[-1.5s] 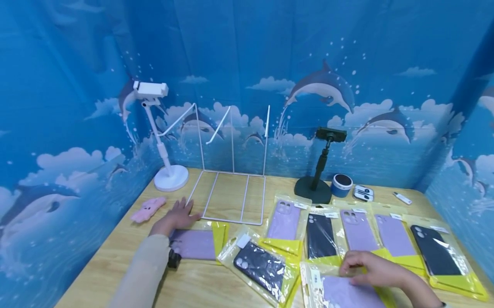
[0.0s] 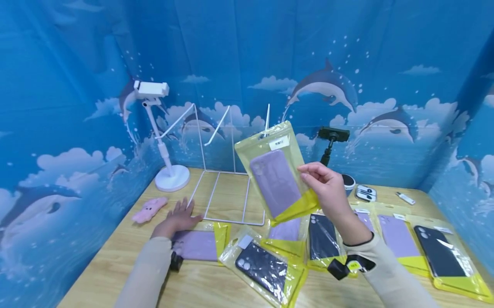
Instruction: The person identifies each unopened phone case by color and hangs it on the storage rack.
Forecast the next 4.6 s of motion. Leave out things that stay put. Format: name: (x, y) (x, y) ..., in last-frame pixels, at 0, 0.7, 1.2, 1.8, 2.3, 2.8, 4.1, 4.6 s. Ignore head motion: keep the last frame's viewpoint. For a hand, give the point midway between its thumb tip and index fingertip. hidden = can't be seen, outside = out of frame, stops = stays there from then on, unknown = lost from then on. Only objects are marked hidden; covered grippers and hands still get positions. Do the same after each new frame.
purple phone case in yellow pouch: (276, 176) (275, 168) (273, 146) (267, 138) stops
right hand: (299, 171) (294, 163) (289, 147) (300, 166) (304, 210) (285, 258) (262, 265) (268, 262)

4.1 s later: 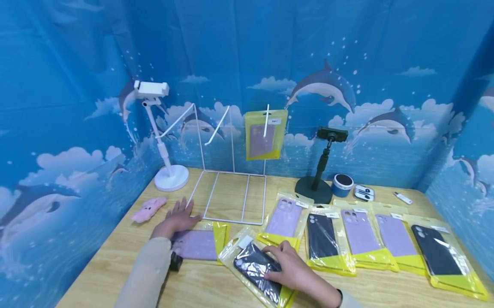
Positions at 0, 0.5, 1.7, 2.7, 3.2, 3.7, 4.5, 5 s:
black phone case in yellow pouch: (258, 269) (256, 274) (246, 285) (238, 206) (226, 184) (230, 155) (229, 137) (229, 137)
right hand: (261, 265) (267, 261) (252, 274) (250, 202) (237, 178) (236, 153) (240, 191) (206, 229)

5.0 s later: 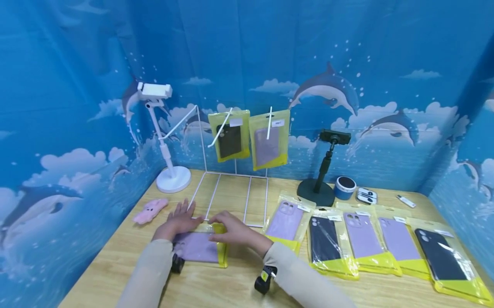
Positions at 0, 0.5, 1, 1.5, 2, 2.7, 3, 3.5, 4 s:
purple phone case in yellow pouch: (196, 246) (197, 250) (223, 259) (253, 230) (274, 190) (285, 178) (282, 164) (274, 150) (271, 143)
right hand: (208, 231) (205, 241) (239, 251) (272, 232) (298, 202) (309, 190) (303, 176) (287, 164) (310, 185)

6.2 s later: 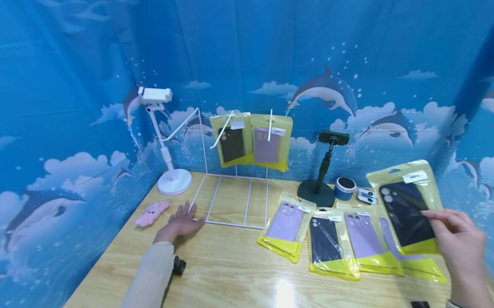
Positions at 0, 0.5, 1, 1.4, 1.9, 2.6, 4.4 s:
black phone case in yellow pouch: (408, 211) (295, 200) (235, 181) (233, 176) (236, 155) (232, 148) (232, 148)
right hand: (428, 217) (314, 205) (254, 184) (249, 176) (246, 153) (279, 194) (417, 239)

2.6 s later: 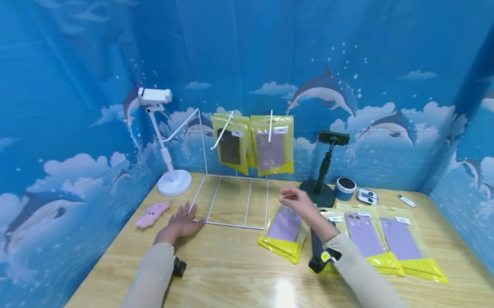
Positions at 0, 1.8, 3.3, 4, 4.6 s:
purple phone case in yellow pouch: (403, 240) (402, 240) (280, 180) (277, 161) (272, 149)
right hand: (279, 195) (417, 238) (299, 180) (287, 161) (316, 190)

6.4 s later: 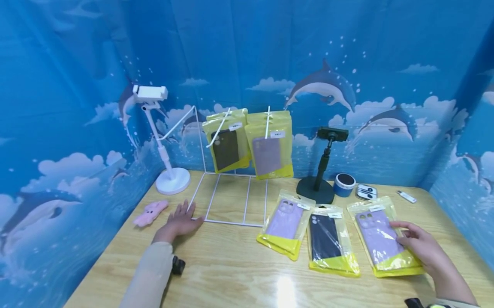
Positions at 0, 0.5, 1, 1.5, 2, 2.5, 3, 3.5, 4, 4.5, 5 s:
purple phone case in yellow pouch: hidden (378, 224) (311, 209) (281, 185) (280, 175) (275, 165) (267, 152) stops
black phone case in yellow pouch: (326, 238) (326, 238) (326, 238) (326, 238) (326, 238) (326, 238) (326, 238) (326, 238) (326, 238) (326, 241) (338, 244)

